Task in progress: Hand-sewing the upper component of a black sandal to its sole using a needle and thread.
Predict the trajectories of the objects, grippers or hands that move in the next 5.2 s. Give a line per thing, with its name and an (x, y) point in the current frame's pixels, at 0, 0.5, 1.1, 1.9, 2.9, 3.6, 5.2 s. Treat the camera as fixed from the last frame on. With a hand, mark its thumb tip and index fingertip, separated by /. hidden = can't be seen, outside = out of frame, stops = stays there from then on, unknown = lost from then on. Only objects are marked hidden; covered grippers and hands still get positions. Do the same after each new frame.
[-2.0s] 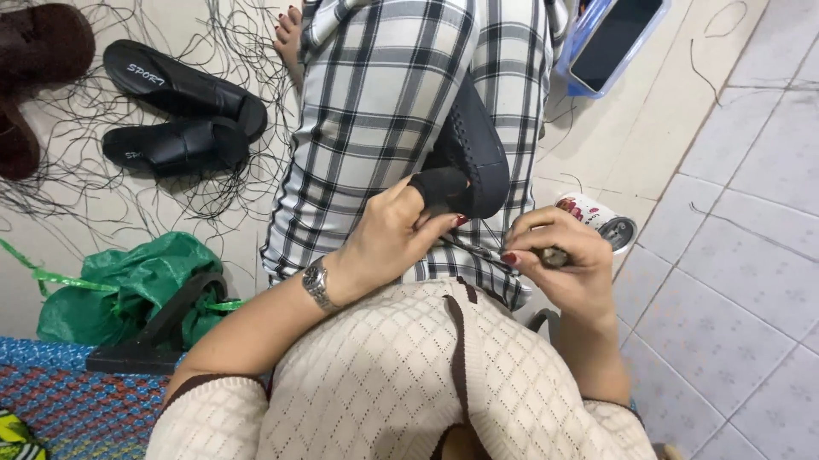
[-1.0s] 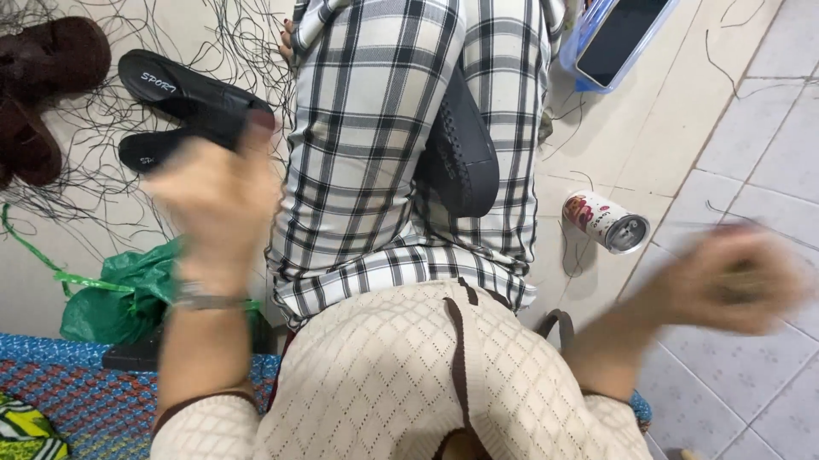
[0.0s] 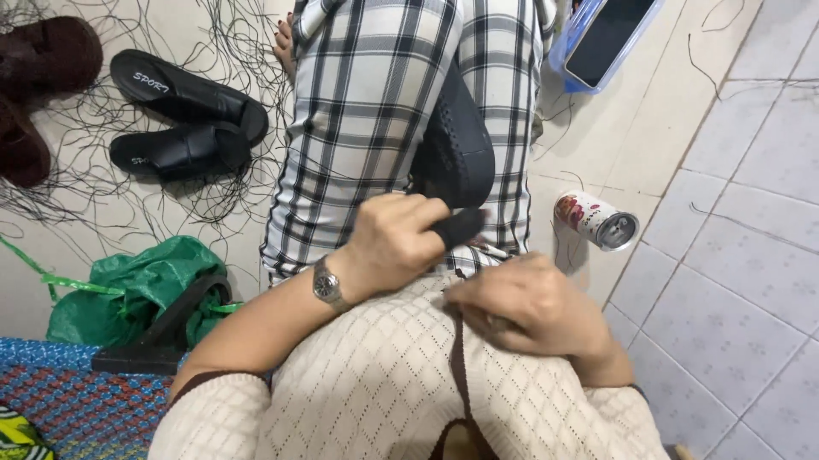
sewing awl: (517, 220) (520, 216) (519, 212) (512, 203) (489, 217) (541, 249) (780, 224)
black sewing thread: hidden hidden hidden hidden (444, 216) (481, 232) hidden
left hand: (459, 228)/(421, 235) (381, 157)/(334, 109) (463, 144)/(417, 174) (441, 136)/(408, 179) (434, 229)/(440, 211) (450, 216)/(432, 204) (183, 117)/(150, 140)
right hand: (471, 294)/(450, 293) (517, 212)/(483, 198) (516, 219)/(489, 191) (504, 206)/(485, 199) (491, 228)/(488, 218) (496, 256)/(502, 250) (761, 182)/(775, 178)

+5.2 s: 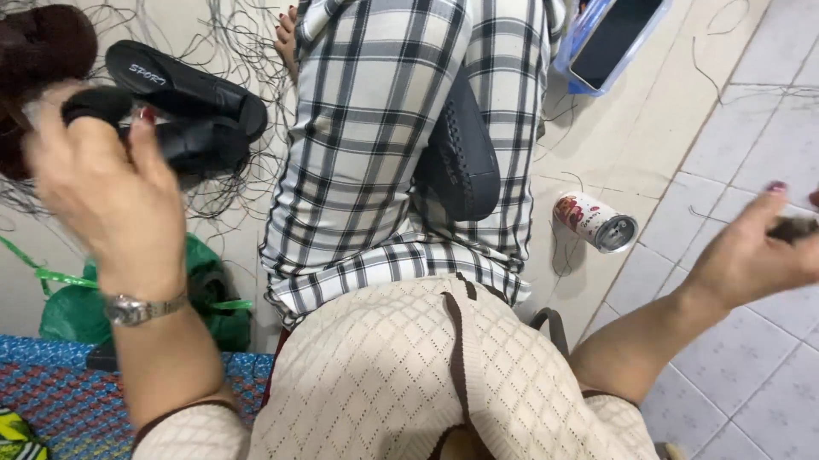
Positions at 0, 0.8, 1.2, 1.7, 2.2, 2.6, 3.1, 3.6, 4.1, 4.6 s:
black sandal: (462, 149) (462, 149) (462, 149) (462, 149) (484, 126) (480, 125) (479, 115) (493, 138) (478, 133) (478, 133)
sewing awl: (791, 230) (524, 229) (526, 240) (537, 223) (537, 224) (523, 216) (509, 207) (509, 207) (506, 214) (504, 220)
left hand: (176, 109)/(141, 131) (451, 210)/(419, 219) (457, 202)/(425, 215) (290, 85)/(233, 81) (484, 135)/(434, 170) (493, 160)/(429, 167) (493, 179)/(429, 165) (495, 187)/(428, 160) (463, 237)/(419, 242) (447, 220)/(447, 206)
right hand: (773, 186)/(788, 183) (479, 218)/(485, 220) (478, 229)/(477, 237) (533, 218)/(499, 200) (541, 235)/(504, 197) (518, 217)/(501, 205) (514, 212)/(510, 205) (504, 218)/(506, 208) (504, 240)/(505, 236) (506, 224)/(502, 219)

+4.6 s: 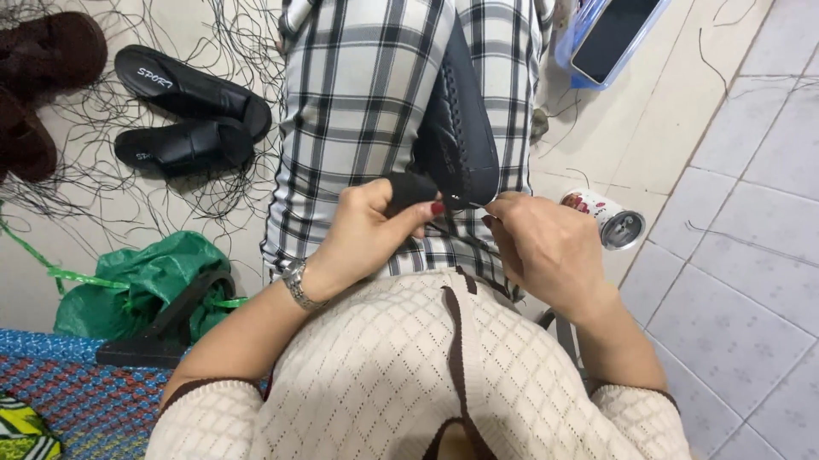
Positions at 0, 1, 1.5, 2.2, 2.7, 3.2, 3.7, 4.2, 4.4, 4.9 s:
black sandal: (459, 124) (458, 123) (458, 123) (458, 123) (453, 113) (456, 94) (462, 106) (461, 112) (465, 103) (462, 99)
sewing awl: (493, 211) (549, 254) (531, 234) (524, 229) (520, 192) (504, 171) (546, 262) (529, 214) (530, 215) (517, 203)
black sewing thread: (450, 212) (485, 235) (463, 232) (345, 170) hidden hidden hidden hidden hidden hidden
left hand: (436, 211)/(436, 197) (446, 209)/(447, 196) (432, 202)/(433, 196) (435, 214)/(417, 217) (440, 205)/(410, 207) (445, 200)/(435, 172) (306, 150)/(286, 162) (460, 185)/(416, 172) (476, 176)/(419, 172) (478, 161)/(441, 156)
right hand: (496, 215)/(490, 210) (527, 268)/(527, 270) (498, 245)/(486, 244) (500, 215)/(507, 189) (474, 187)/(491, 173) (447, 176)/(476, 132) (528, 268)/(497, 240) (528, 217)/(487, 197) (538, 220)/(488, 190) (508, 208)/(486, 189)

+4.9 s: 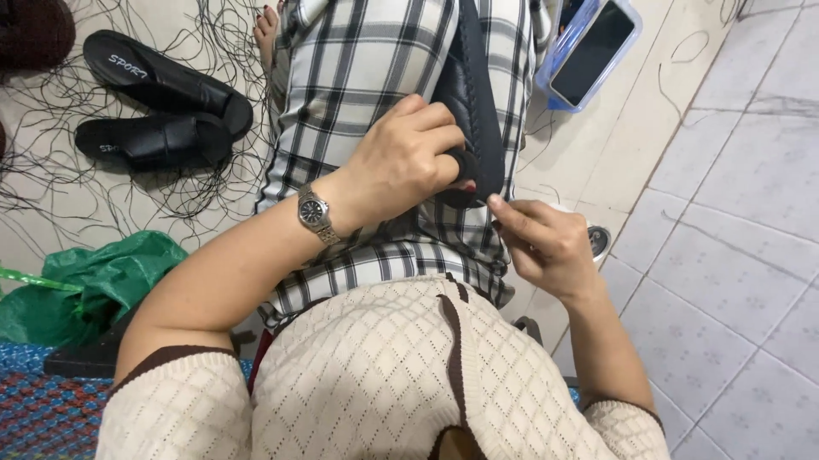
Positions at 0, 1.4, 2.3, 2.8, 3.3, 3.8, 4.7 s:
sewing awl: (514, 216) (507, 207) (509, 207) (497, 219) (492, 214) (493, 213) (542, 247)
black sewing thread: hidden hidden hidden hidden (461, 212) (452, 206) (483, 229)
left hand: (483, 173)/(446, 167) (473, 169)/(440, 165) (473, 165)/(438, 166) (461, 216)/(420, 201) (441, 227)/(452, 213) (425, 216)/(437, 194) (450, 218)/(439, 195)
right hand: (504, 220)/(486, 201) (499, 212)/(481, 197) (501, 215)/(482, 200) (491, 232)/(489, 205) (498, 224)/(492, 216) (495, 221)/(493, 214) (495, 249)/(499, 244)

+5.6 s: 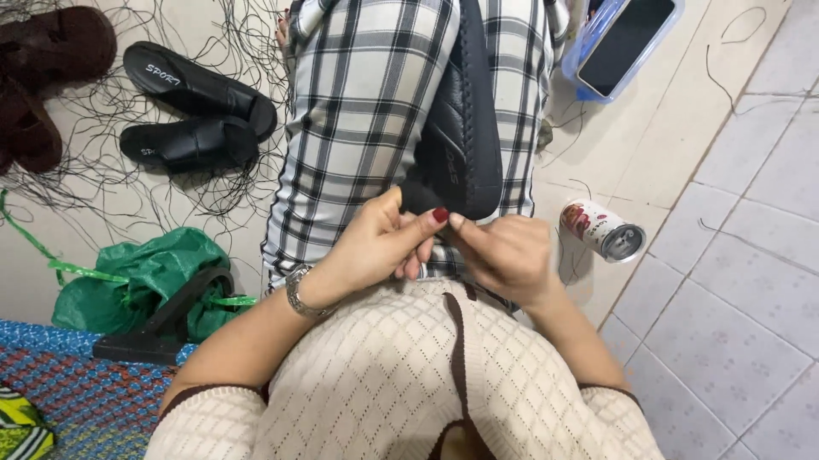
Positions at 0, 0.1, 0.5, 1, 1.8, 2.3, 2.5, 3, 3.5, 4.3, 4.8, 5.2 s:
sewing awl: (572, 236) (575, 234) (585, 227) (524, 238) (530, 228) (510, 210) (505, 210) (493, 208) (481, 207) (525, 226) (508, 217) (490, 216)
left hand: (438, 211)/(439, 207) (429, 215)/(427, 215) (367, 206)/(363, 226) (449, 200)/(418, 213) (476, 213)/(431, 197) (478, 212)/(427, 192) (457, 215)/(427, 191) (413, 228)/(435, 226) (443, 239)/(448, 221) (464, 219)/(436, 202) (470, 215)/(420, 214) (434, 223)/(405, 226)
right hand: (467, 235)/(455, 221) (476, 222)/(459, 211) (584, 215)/(598, 192) (474, 233)/(474, 239) (536, 237)/(492, 198) (504, 221)/(485, 196) (492, 227)/(475, 204) (505, 223)/(452, 192) (498, 222)/(488, 208) (535, 230)/(484, 207) (509, 225)/(484, 209) (497, 227)/(487, 204)

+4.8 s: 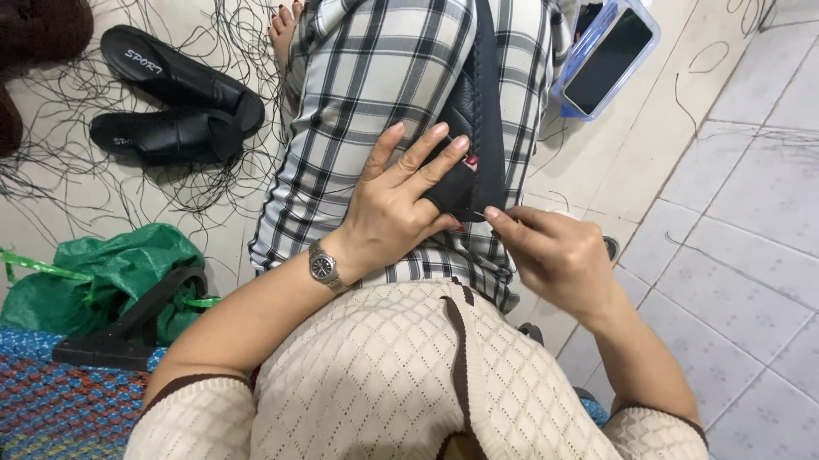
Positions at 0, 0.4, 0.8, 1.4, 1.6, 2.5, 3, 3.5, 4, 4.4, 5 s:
sewing awl: (512, 222) (495, 221) (498, 219) (493, 217) (491, 213) (520, 232) (489, 216) (510, 218) (578, 247) (577, 277) (555, 268)
black sewing thread: hidden hidden (445, 209) (450, 209) (468, 224) (467, 225) (460, 225) (464, 218) (497, 242) stops
left hand: (472, 219)/(424, 216) (440, 225)/(410, 227) (435, 226)/(410, 234) (438, 215)/(438, 199) (457, 240)/(461, 220) (452, 242)/(459, 223) (441, 241)/(448, 223) (453, 233)/(458, 212) (463, 223)/(459, 193) (466, 223)/(462, 196) (469, 222)/(459, 200)
right hand: (511, 230)/(490, 214) (501, 232)/(493, 209) (504, 230)/(504, 219) (506, 227)/(499, 219) (517, 230)/(500, 217) (542, 240)/(492, 206) (501, 226)/(486, 219) (532, 241)/(508, 221) (534, 229)/(560, 198) (534, 287)/(534, 285) (510, 273)/(511, 270)

